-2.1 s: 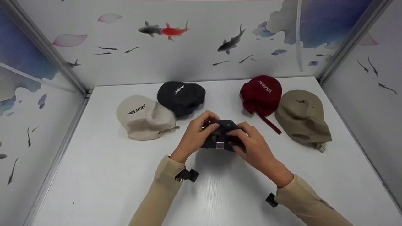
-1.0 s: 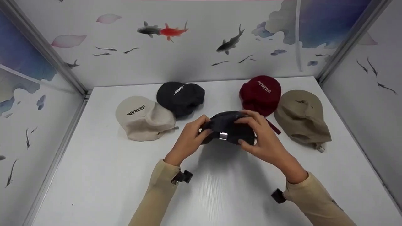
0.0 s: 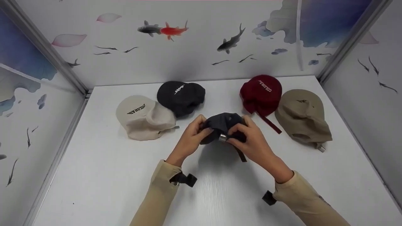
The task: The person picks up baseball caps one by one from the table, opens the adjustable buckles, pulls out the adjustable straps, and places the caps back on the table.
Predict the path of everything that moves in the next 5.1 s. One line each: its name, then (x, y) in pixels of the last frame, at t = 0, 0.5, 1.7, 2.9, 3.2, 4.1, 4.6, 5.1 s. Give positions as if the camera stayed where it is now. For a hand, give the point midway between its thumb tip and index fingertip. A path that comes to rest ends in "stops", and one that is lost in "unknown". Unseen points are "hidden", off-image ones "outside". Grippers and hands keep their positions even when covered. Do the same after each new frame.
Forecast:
left hand: (213, 130) (213, 123) (226, 132) (219, 132) (221, 131) (221, 129) (225, 129) (219, 133)
right hand: (231, 138) (236, 133) (233, 132) (230, 135) (231, 133) (236, 131) (233, 132) (232, 135)

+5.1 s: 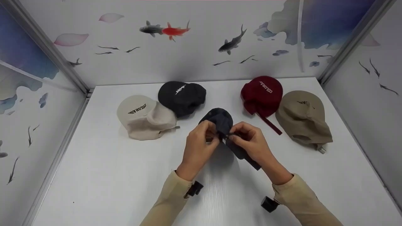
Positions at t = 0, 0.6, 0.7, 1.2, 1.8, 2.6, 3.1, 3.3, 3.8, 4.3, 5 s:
navy baseball cap: (220, 127) (220, 127) (220, 127) (219, 126) (222, 126) (227, 125) (225, 137) (224, 137) (224, 139) (225, 140) (231, 149)
left hand: (220, 134) (211, 130) (212, 130) (223, 133) (214, 135) (208, 137) (218, 121) (221, 120) (214, 125) (215, 126) (217, 128)
right hand: (233, 135) (240, 134) (239, 133) (237, 133) (244, 132) (256, 127) (253, 133) (253, 134) (253, 134) (254, 133) (240, 127)

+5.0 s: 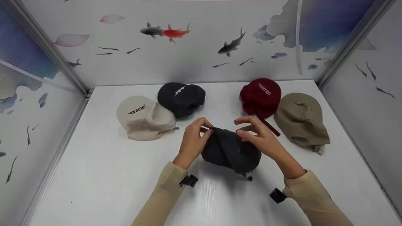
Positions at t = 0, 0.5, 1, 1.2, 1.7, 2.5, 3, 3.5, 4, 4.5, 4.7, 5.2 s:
navy baseball cap: (230, 150) (228, 151) (227, 150) (226, 148) (225, 136) (232, 120) stops
black baseball cap: (182, 100) (182, 100) (182, 100) (182, 100) (182, 100) (182, 100) (181, 97) (190, 95) (201, 93) (201, 94) (199, 96) (204, 107)
left hand: (216, 129) (215, 129) (214, 133) (215, 134) (212, 134) (196, 116) (196, 111) (195, 98) (196, 92) (190, 92) (189, 94) (193, 103)
right hand: (239, 128) (226, 134) (225, 136) (226, 137) (232, 138) (240, 124) (242, 124) (248, 122) (248, 124) (244, 124) (240, 125) (232, 125)

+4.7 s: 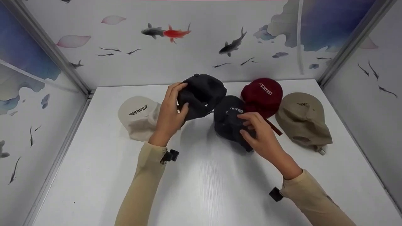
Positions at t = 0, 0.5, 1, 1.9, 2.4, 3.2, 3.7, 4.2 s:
black baseball cap: (200, 96) (205, 108) (214, 124) (221, 131) (213, 135) stops
left hand: (190, 94) (194, 103) (207, 117) (220, 135) (221, 144) (218, 142) (221, 144) (217, 145)
right hand: (242, 125) (233, 125) (231, 131) (239, 130) (232, 137) (229, 140) (229, 142) (226, 145)

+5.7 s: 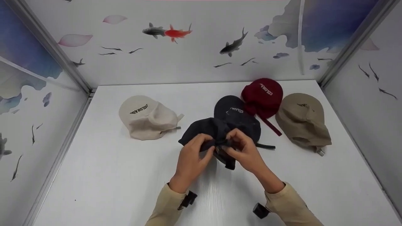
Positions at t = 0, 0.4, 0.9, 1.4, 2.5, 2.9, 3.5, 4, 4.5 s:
black baseball cap: (210, 138) (209, 140) (209, 142) (211, 143) (207, 143) (207, 150) (207, 154) (205, 155) (200, 154)
left hand: (217, 144) (209, 142) (218, 147) (218, 148) (199, 142) (208, 131) (220, 134) (212, 137) (204, 136)

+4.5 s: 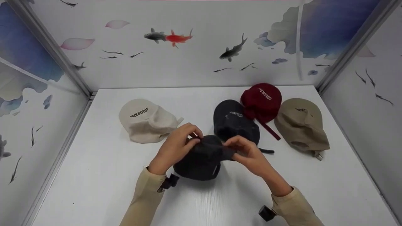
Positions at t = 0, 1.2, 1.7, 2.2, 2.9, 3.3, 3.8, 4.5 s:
black baseball cap: (200, 158) (190, 150) (186, 145) (182, 139) (179, 133) stops
cream baseball cap: (148, 121) (148, 121) (145, 117) (140, 113) (134, 109) stops
left hand: (204, 140) (192, 137) (192, 138) (190, 134) (187, 130) (190, 138) (197, 142) (204, 143)
right hand: (230, 151) (235, 136) (241, 125) (248, 114) (254, 105) stops

